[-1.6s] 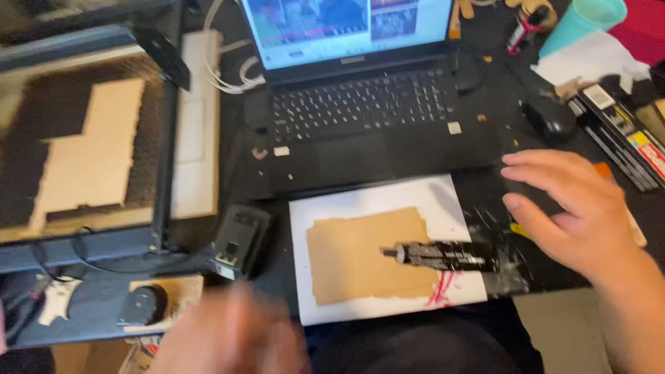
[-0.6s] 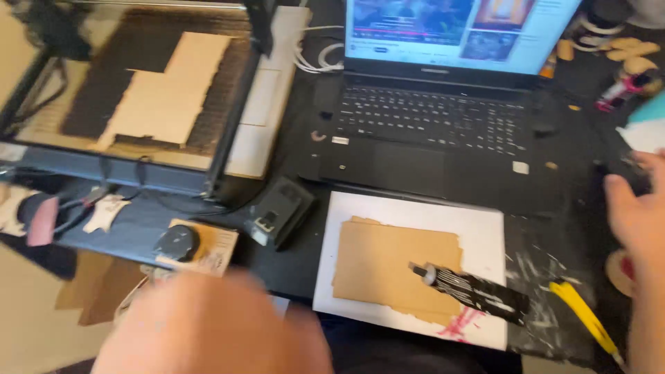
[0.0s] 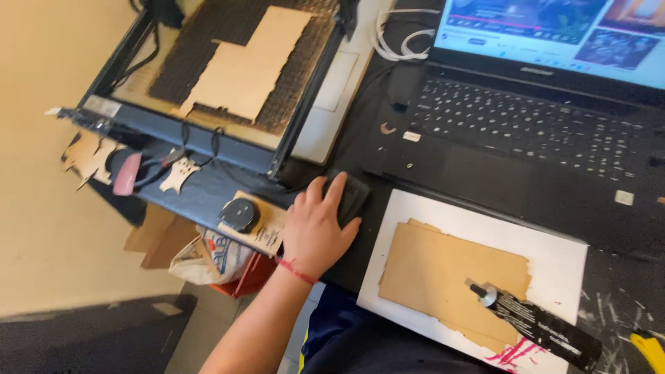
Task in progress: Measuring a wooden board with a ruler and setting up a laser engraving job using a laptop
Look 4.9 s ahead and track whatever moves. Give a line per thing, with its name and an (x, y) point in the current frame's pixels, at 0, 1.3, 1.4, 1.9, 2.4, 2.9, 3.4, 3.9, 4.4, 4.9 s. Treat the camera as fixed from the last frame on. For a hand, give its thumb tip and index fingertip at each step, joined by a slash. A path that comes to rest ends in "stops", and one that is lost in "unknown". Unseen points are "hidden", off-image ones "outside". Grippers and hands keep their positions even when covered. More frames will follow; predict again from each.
left hand: (357, 225)/(342, 175) (449, 130)/(429, 99) (449, 131)/(431, 100) (449, 133)/(430, 102) (447, 137)/(432, 102) (452, 138)/(435, 103) stops
right hand: (604, 177)/(618, 158) outside outside outside outside outside outside outside outside outside

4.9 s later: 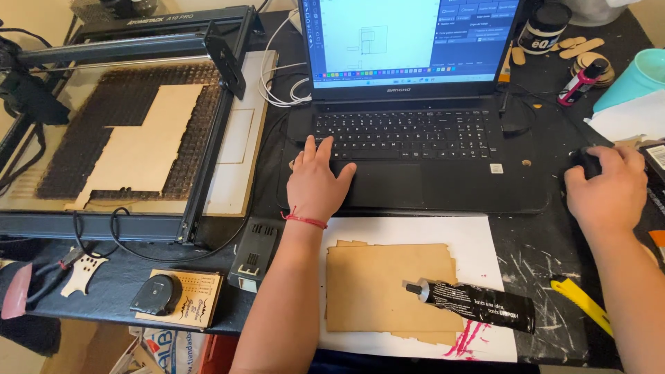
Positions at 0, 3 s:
black computer mouse: (590, 164) (556, 161)
left hand: (351, 165)/(330, 140) (282, 147)/(276, 134)
right hand: (581, 170)/(590, 151) outside

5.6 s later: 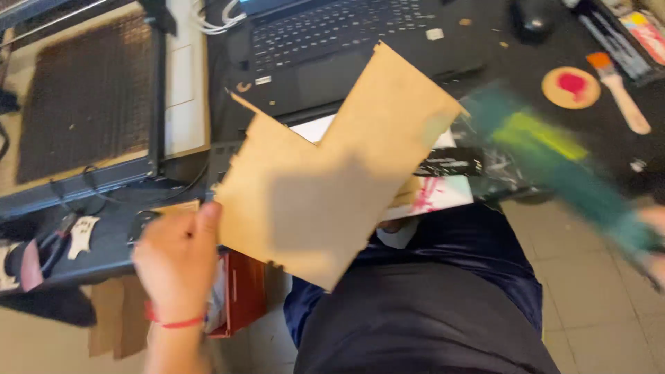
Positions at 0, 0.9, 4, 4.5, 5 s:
L-shaped wooden board: (327, 177) (377, 242) hidden (396, 264) (384, 226)
green transparent ruler: (561, 171) (530, 200) (531, 212) hidden hidden
left hand: (209, 207)/(195, 250) (258, 322)/(271, 334) unknown
right hand: (612, 246)/(590, 219) (625, 261)/(651, 197) (650, 277)/outside unknown

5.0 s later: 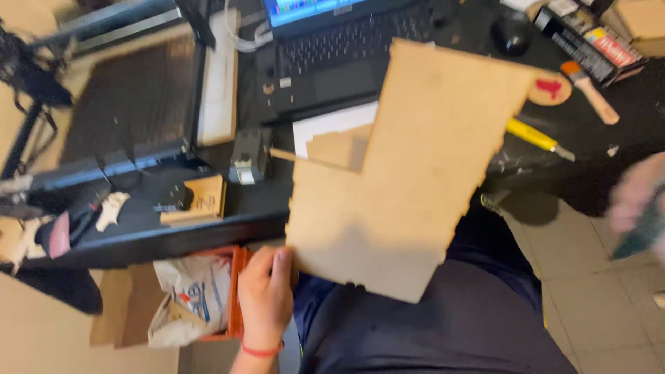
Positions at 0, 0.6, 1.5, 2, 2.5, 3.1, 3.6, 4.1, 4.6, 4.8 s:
L-shaped wooden board: (395, 182) (454, 177) (261, 222) (305, 234) (349, 247) (339, 221) (334, 216) stops
green transparent ruler: hidden (451, 195) (430, 142) (365, 176) (380, 175) stops
left hand: (284, 249)/(293, 272) (365, 281)/(361, 287) (204, 270)/(205, 259) unknown

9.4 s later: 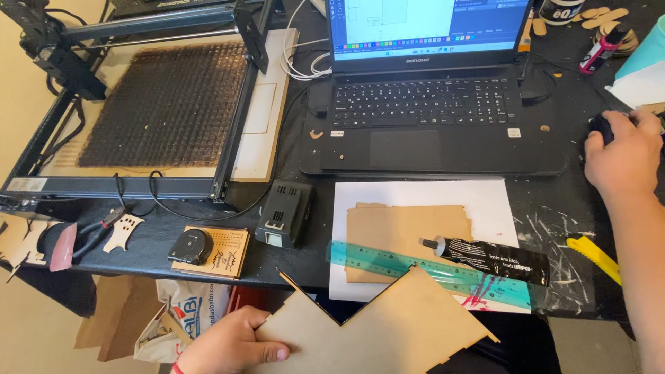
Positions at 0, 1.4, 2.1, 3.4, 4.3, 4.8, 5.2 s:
L-shaped wooden board: (372, 336) (370, 337) (369, 335) (341, 274) (420, 285) stops
left hand: (292, 356)/(276, 354) (290, 356)/(276, 358) (290, 357)/(269, 358) (276, 318)/(285, 302) (367, 337)/(376, 316) stops
right hand: (595, 134)/(605, 113) (595, 133)/(606, 113) (595, 134)/(617, 112) (600, 131)/(620, 115) (593, 132)/(605, 112) (603, 135)/(611, 117) (598, 133)/(613, 112)

